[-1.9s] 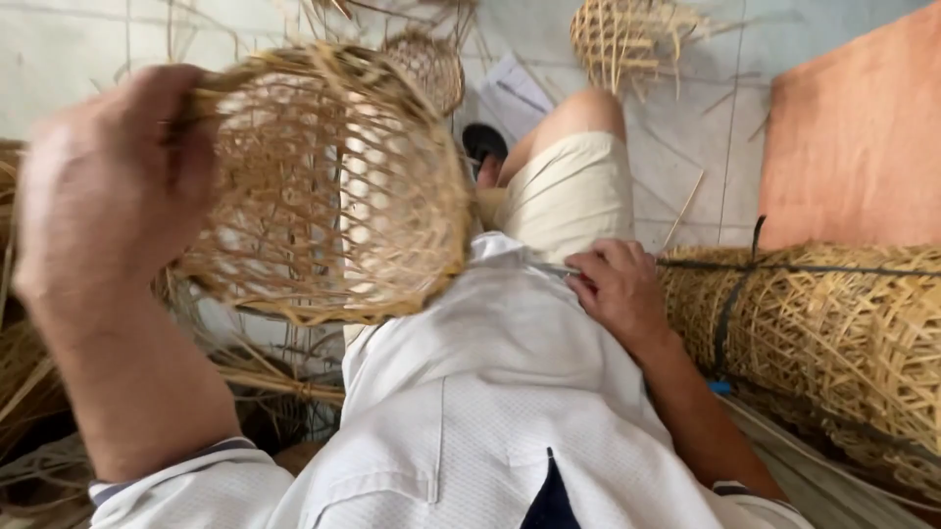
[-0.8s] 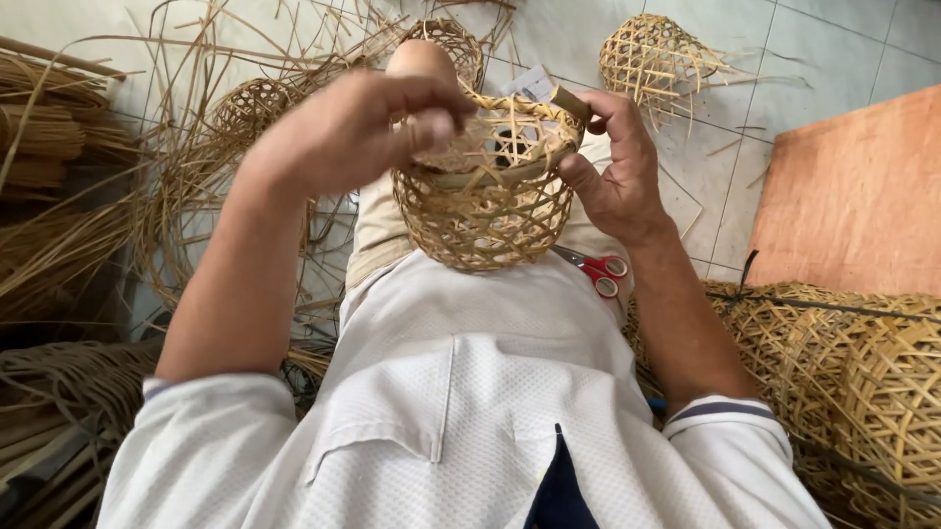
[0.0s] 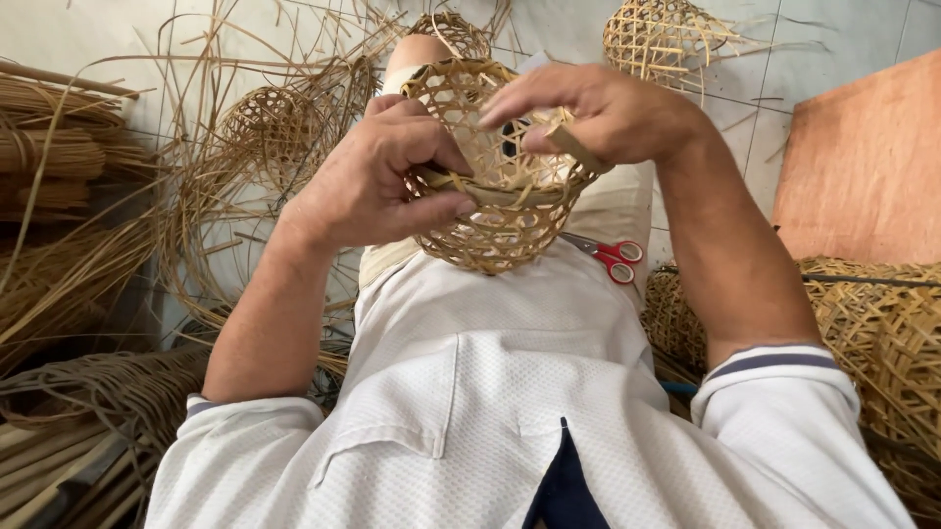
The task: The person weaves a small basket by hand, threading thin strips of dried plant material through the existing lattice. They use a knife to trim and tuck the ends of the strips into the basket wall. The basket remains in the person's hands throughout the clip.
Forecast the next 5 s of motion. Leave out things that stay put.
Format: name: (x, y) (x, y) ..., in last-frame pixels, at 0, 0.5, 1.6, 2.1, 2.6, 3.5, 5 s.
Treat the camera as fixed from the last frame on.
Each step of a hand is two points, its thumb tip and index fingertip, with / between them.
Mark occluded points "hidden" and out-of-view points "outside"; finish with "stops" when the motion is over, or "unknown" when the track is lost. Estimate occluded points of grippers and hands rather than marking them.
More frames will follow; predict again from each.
small open-lattice woven basket with thick rim: (493, 173) (480, 174) (473, 167) (475, 164) (466, 159) (466, 168) (474, 173)
long thin pale binding strip: (496, 142) (486, 145) (511, 137) (532, 103) (532, 103) (589, 117) (551, 92)
left hand: (474, 209)/(455, 186) (458, 186)/(439, 170) (476, 209)/(446, 180) (473, 203)/(446, 172) (457, 220)/(419, 180) (482, 228)/(462, 184) (478, 221)/(478, 158)
right hand: (526, 149)/(488, 128) (498, 127)/(514, 126) (507, 109)/(514, 108) (554, 157)/(545, 147) (580, 155)/(543, 125) (529, 173)/(500, 185) (540, 98)/(511, 119)

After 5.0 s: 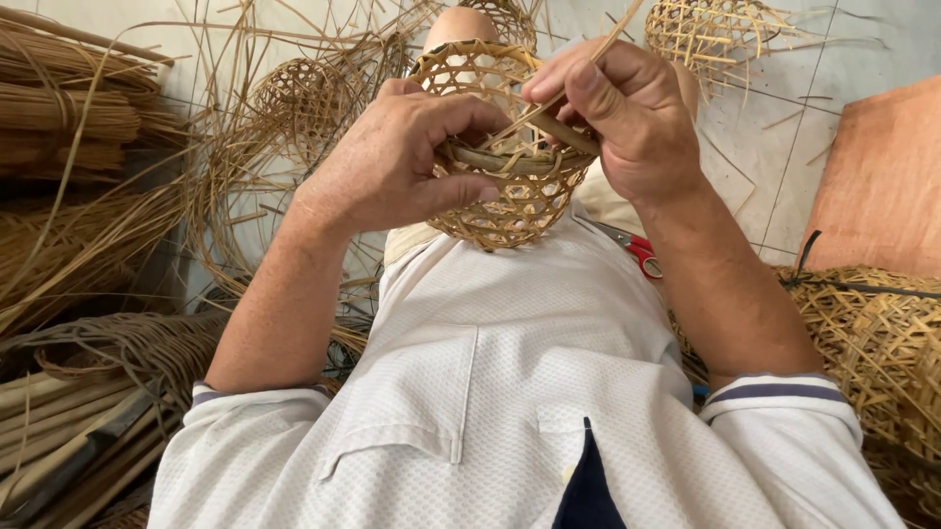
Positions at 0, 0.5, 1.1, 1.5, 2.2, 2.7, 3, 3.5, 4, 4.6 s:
small open-lattice woven basket with thick rim: (500, 147) (495, 144) (510, 126) (512, 122) (501, 119) (494, 128) (495, 124) (491, 123) (491, 133) (485, 139)
long thin pale binding strip: (588, 62) (622, 102) (698, 236) (716, 187) (698, 186) (660, 129) (665, 144) (615, 141) (615, 176) (673, 200)
left hand: (500, 196)/(504, 132) (509, 200)/(486, 165) (510, 206)/(498, 179) (507, 224)/(491, 188) (502, 211)/(525, 166) (503, 212)/(509, 166) (493, 208)/(501, 187) (492, 223)/(483, 155) (489, 203)/(477, 175) (457, 167)/(458, 160)
right hand: (577, 68)/(543, 92) (571, 136)/(547, 143) (545, 250)/(533, 230) (577, 213)/(562, 200) (572, 235)/(544, 220) (590, 189)/(557, 199) (562, 235)/(545, 234) (539, 223)/(529, 225) (523, 240)/(507, 227) (722, 205)/(697, 202)

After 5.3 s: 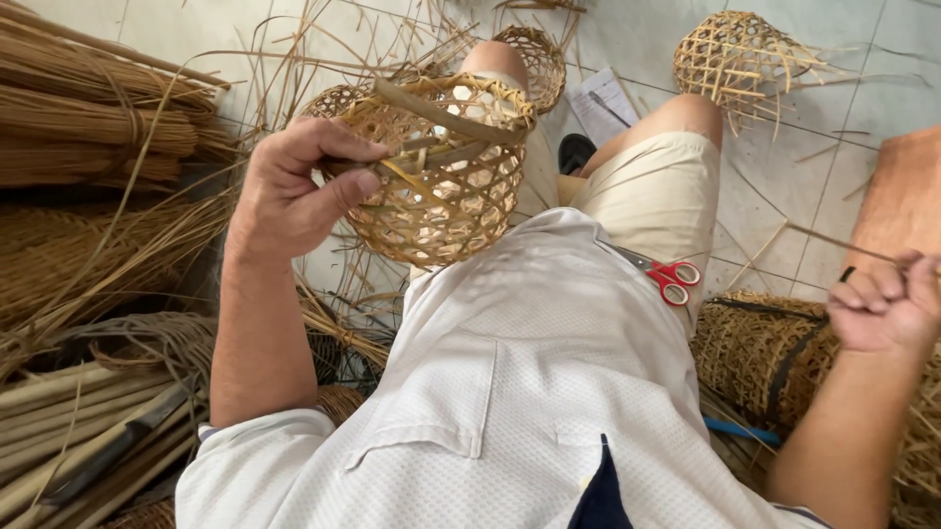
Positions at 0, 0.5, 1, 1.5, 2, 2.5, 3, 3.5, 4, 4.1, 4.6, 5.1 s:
small open-lattice woven basket with thick rim: (434, 170) (382, 163) (372, 142) (373, 126) (397, 134) (405, 121) (457, 172) (463, 166) (466, 167) (465, 165) (465, 167) (454, 163)
long thin pale binding strip: (838, 242) (850, 270) (865, 306) (818, 77) (732, 127) (835, 208) (781, 225) (706, 211) (558, 193) (538, 214) (746, 141) (718, 329)
left hand: (377, 182)/(374, 158) (299, 135)/(300, 116) (307, 104)/(311, 84) (325, 97)/(327, 84) (351, 104)/(349, 82) (348, 93)/(349, 77) (451, 176)/(448, 159) (462, 198)/(461, 181) (468, 206)/(461, 190) (466, 205)/(458, 189) (466, 182)/(457, 169) (440, 114)/(427, 103)

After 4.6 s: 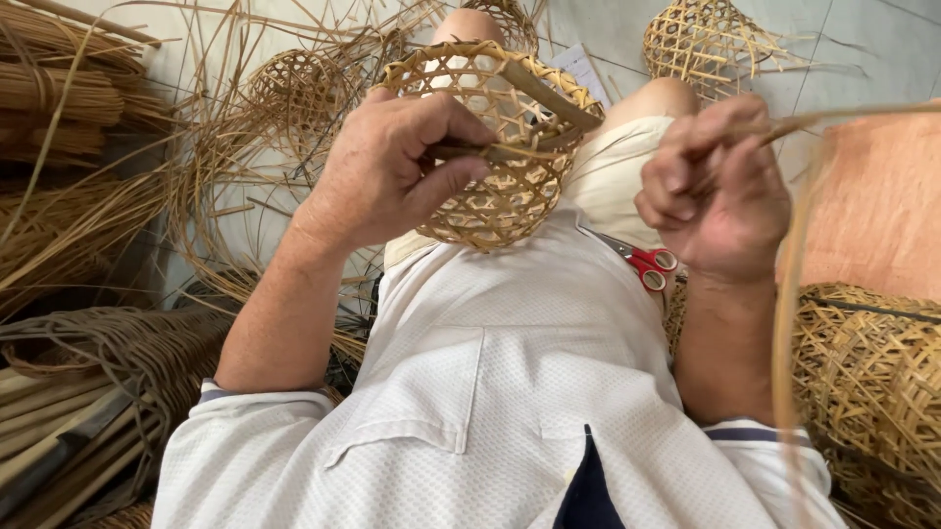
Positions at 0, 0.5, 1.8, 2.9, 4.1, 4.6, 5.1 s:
small open-lattice woven basket with thick rim: (488, 144) (469, 138) (467, 131) (490, 150) (488, 161) (495, 163) (488, 169)
long thin pale binding strip: (809, 123) (764, 319) (895, 62) (686, 308) (591, 324) (633, 332) (646, 430)
left hand: (490, 161)/(478, 146) (457, 82)/(440, 68) (458, 62)/(444, 58) (485, 138)/(473, 114) (496, 206)/(481, 188) (501, 221)/(501, 201) (491, 226)/(487, 212)
right hand: (741, 146)/(701, 145) (793, 224)/(776, 208) (812, 100)/(821, 83) (581, 211)/(580, 205) (570, 240)/(544, 213) (483, 180)/(500, 199) (660, 1)/(639, 45)

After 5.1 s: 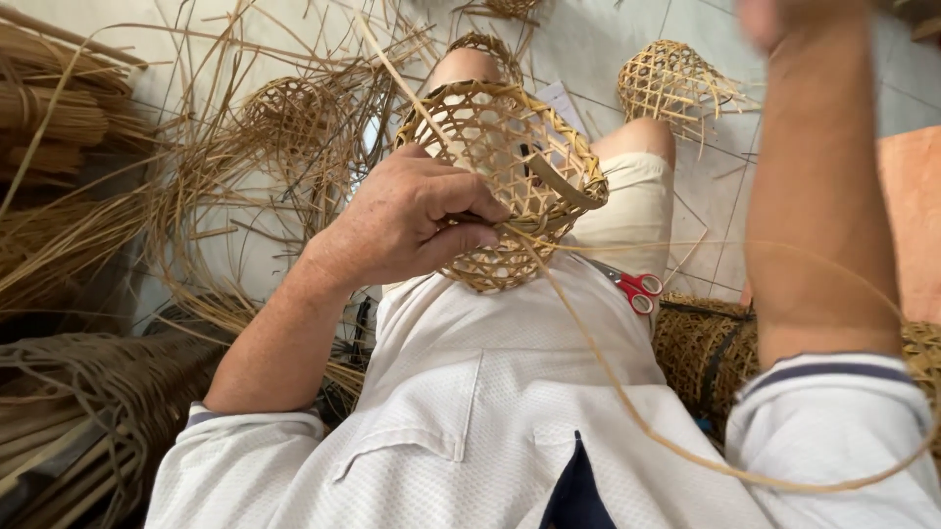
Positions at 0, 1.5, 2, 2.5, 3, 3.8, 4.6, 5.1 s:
small open-lattice woven basket with thick rim: (500, 185) (519, 163) (522, 162) (512, 175) (509, 167) (515, 169) (517, 167) (503, 166)
long thin pale binding strip: (647, 426) (557, 268) (535, 181) (537, 112) (539, 78) (555, 69) (550, 81) (575, 93)
left hand: (502, 237)/(496, 225) (506, 225)/(498, 209) (508, 223)/(498, 204) (487, 211)/(477, 197) (493, 198)/(481, 186) (502, 209)/(490, 191) (516, 249)/(485, 209) (504, 216)/(480, 200)
right hand: (649, 45)/(629, 82) (499, 165)/(501, 181) (518, 160)/(528, 176) (523, 96)/(516, 80) (544, 122)/(546, 97) (558, 85)/(548, 63) (538, 79)/(531, 94) (568, 89)/(555, 104)

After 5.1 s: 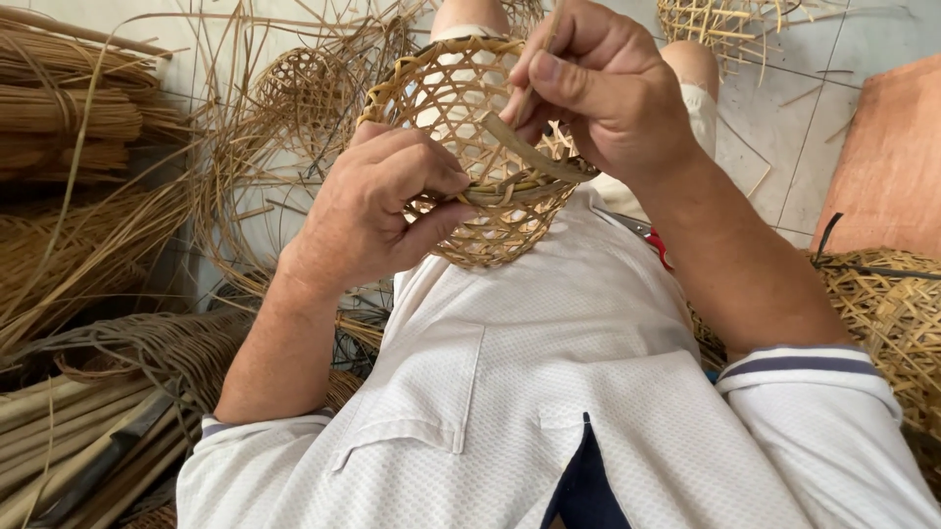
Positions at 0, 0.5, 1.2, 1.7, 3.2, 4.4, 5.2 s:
small open-lattice woven basket with thick rim: (470, 153) (474, 157) (448, 150) (443, 167) (477, 149) (485, 135) (482, 141)
long thin pale binding strip: (541, 62) (580, 66) (541, 65) (438, 89) (214, 325) (210, 320) (211, 309)
left hand: (477, 207)/(450, 192) (483, 202)/(449, 192) (474, 222)/(440, 189) (471, 229)/(432, 191) (453, 268)/(434, 244) (476, 244)/(443, 214) (491, 211)/(454, 188)
right hand: (530, 59)/(522, 76) (575, 68)/(558, 87) (515, 112)/(498, 124) (426, 117)/(420, 108) (560, 224)/(530, 218) (530, 193)/(501, 181) (529, 135)/(533, 115)

